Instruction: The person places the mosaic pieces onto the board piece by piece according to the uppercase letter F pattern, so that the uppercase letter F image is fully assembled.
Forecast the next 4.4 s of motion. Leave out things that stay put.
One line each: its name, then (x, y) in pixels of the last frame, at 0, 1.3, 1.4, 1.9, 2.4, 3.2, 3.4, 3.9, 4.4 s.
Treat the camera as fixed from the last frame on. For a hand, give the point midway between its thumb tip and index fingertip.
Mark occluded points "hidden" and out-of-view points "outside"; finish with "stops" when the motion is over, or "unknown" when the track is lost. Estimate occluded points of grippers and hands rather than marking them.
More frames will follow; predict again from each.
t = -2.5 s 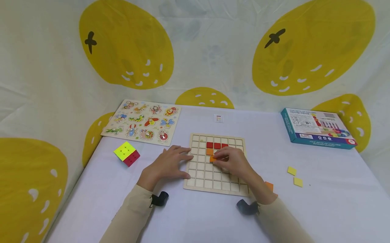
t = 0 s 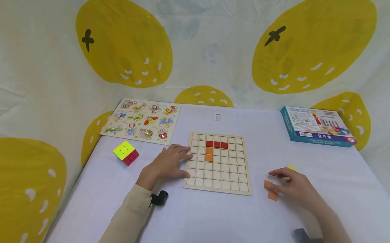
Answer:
orange square mosaic tile: (268, 184) (265, 176) (265, 173) (260, 164) (249, 164) (218, 165) (212, 165) (210, 165) (209, 165)
right hand: (272, 181) (268, 176) (269, 173) (264, 166) (252, 165) (222, 167) (217, 168) (213, 168) (212, 168)

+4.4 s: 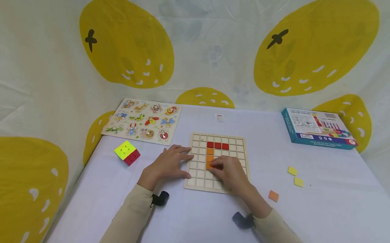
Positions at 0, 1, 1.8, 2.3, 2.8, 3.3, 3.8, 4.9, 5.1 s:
orange square mosaic tile: (274, 196) (274, 196) (274, 196) (274, 196) (274, 196) (273, 195) (273, 194) (257, 174) (249, 172)
right hand: (213, 169) (214, 169) (218, 169) (253, 177) (275, 192) (276, 196) (275, 194) (261, 175) (253, 173)

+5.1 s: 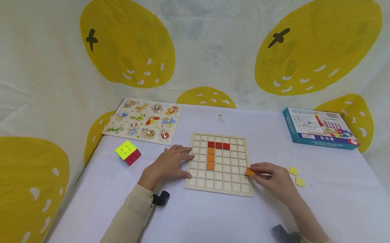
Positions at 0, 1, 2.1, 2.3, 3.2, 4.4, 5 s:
orange square mosaic tile: (250, 172) (212, 174) stops
right hand: (254, 173) (215, 177) (214, 178) (215, 178) (268, 169) (296, 170) (295, 166)

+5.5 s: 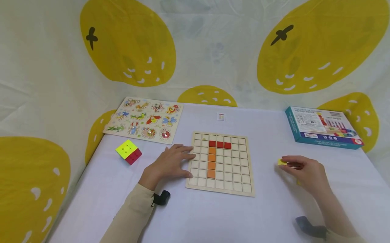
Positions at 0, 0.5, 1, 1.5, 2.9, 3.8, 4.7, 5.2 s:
yellow square mosaic tile: (282, 162) (252, 161) (230, 161) (222, 158) stops
yellow square mosaic tile: (299, 182) (299, 182) (299, 182) (299, 182) (299, 182) (299, 182) (302, 182) (301, 172)
right hand: (285, 164) (257, 162) (236, 164) (227, 162) (233, 160) (309, 173) (306, 183) (307, 174)

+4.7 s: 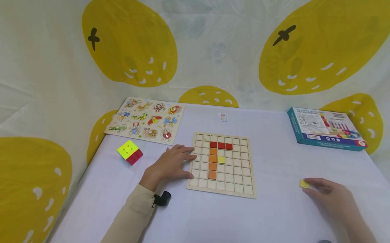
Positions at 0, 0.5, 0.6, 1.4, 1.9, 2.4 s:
yellow square mosaic tile: (304, 184) (303, 174) (300, 173) (259, 165) (236, 161) (229, 160)
right hand: (308, 185) (309, 176) (306, 175) (265, 166) (241, 163) (235, 163)

